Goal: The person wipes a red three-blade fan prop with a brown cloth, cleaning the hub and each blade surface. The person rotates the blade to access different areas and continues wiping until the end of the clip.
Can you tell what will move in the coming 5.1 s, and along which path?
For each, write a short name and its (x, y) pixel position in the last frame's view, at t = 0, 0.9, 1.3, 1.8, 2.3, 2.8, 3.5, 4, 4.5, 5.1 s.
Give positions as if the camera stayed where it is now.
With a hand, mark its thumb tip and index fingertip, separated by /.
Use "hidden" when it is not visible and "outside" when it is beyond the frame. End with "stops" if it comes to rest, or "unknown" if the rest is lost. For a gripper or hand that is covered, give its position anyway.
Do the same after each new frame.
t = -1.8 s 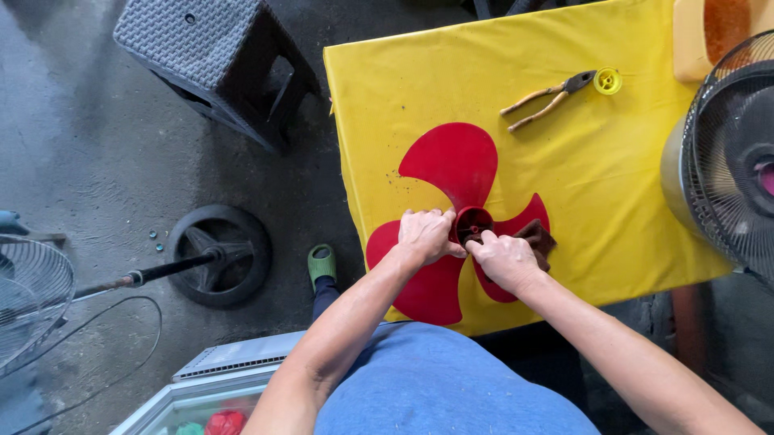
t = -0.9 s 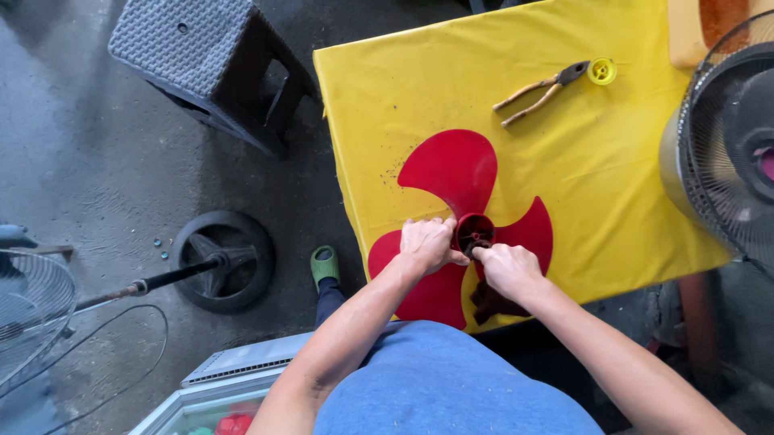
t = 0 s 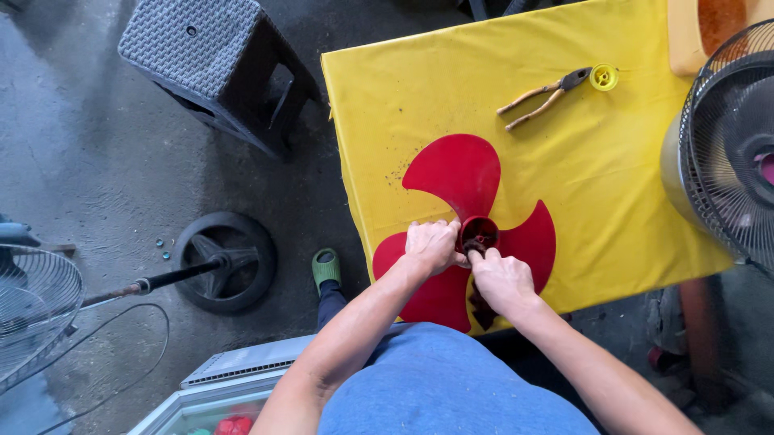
brown cloth: (481, 304) (483, 309) (483, 306) (488, 308) (497, 292) (551, 259) (486, 251) (541, 260) (542, 258) (500, 276)
right hand: (483, 269)/(477, 255) (472, 281)/(459, 262) (474, 279)/(455, 263) (476, 271)/(475, 264) (507, 258)/(496, 239) (492, 246)/(495, 241) (497, 258)/(487, 251) (481, 253)/(477, 251) (486, 250)/(484, 244) (508, 268)/(503, 247)

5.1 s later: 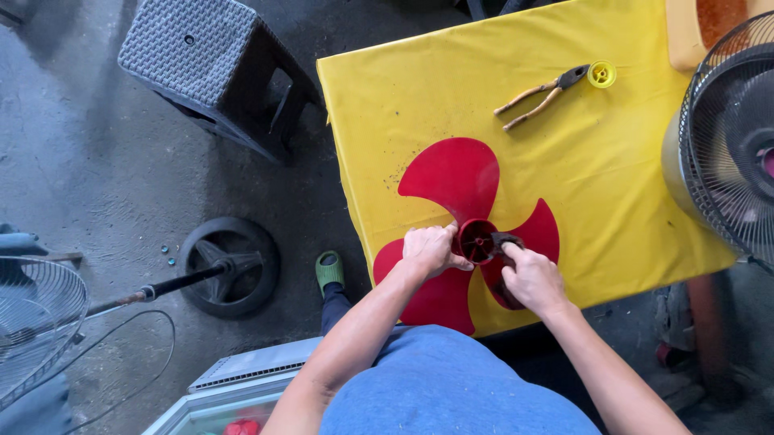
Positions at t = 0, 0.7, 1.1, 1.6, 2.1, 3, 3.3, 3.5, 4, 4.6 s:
red three-blade fan propeller: (476, 240) (475, 238) (477, 241) (478, 241) (478, 243) (485, 157) (476, 197) (482, 185) (459, 149) (477, 204)
brown cloth: (502, 275) (502, 291) (510, 291) (498, 292) (536, 275) (522, 300) (516, 307) (517, 302) (524, 293) (593, 294)
left hand: (473, 271)/(451, 239) (472, 271)/(451, 241) (474, 272)/(451, 241) (474, 274)/(453, 243) (472, 274)/(452, 241) (449, 183)/(458, 170) (464, 213)/(481, 186) (460, 195)/(481, 171) (426, 178)/(422, 180) (454, 236)/(465, 224)
right hand: (510, 267)/(505, 246) (506, 269)/(491, 251) (497, 260)/(488, 251) (501, 273)/(491, 258) (484, 275)/(480, 266) (553, 282)/(549, 264) (541, 280)/(535, 265) (542, 282)/(539, 266) (555, 278)/(554, 263) (627, 275)/(635, 260)

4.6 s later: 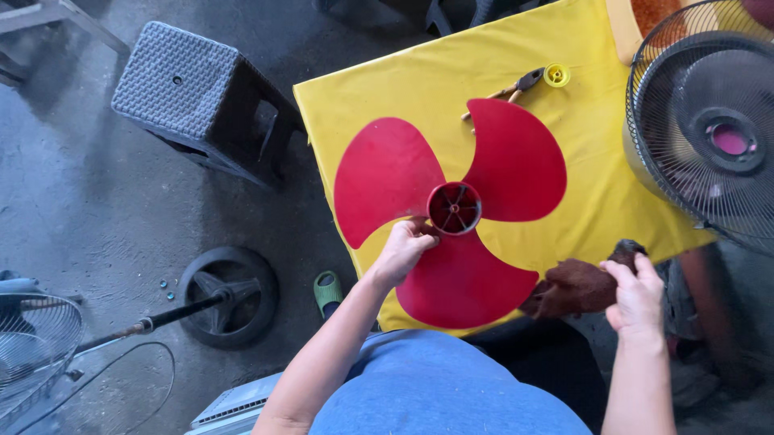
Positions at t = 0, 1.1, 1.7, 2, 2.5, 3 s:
red three-blade fan propeller: (453, 208) (468, 214) (292, 198) (250, 198) (195, 176) (159, 198)
brown cloth: (578, 286) (562, 288) (483, 275) (365, 241) (321, 164) (258, 93)
left hand: (435, 240)/(444, 227) (443, 238)/(455, 232) (282, 227)/(289, 212) (243, 224)/(254, 219) (185, 195)/(202, 190) (164, 214)/(165, 208)
right hand: (608, 264)/(614, 249) (584, 261)/(584, 256) (532, 231)/(504, 225) (381, 196)/(361, 182) (313, 109)/(300, 111) (220, 46)/(218, 55)

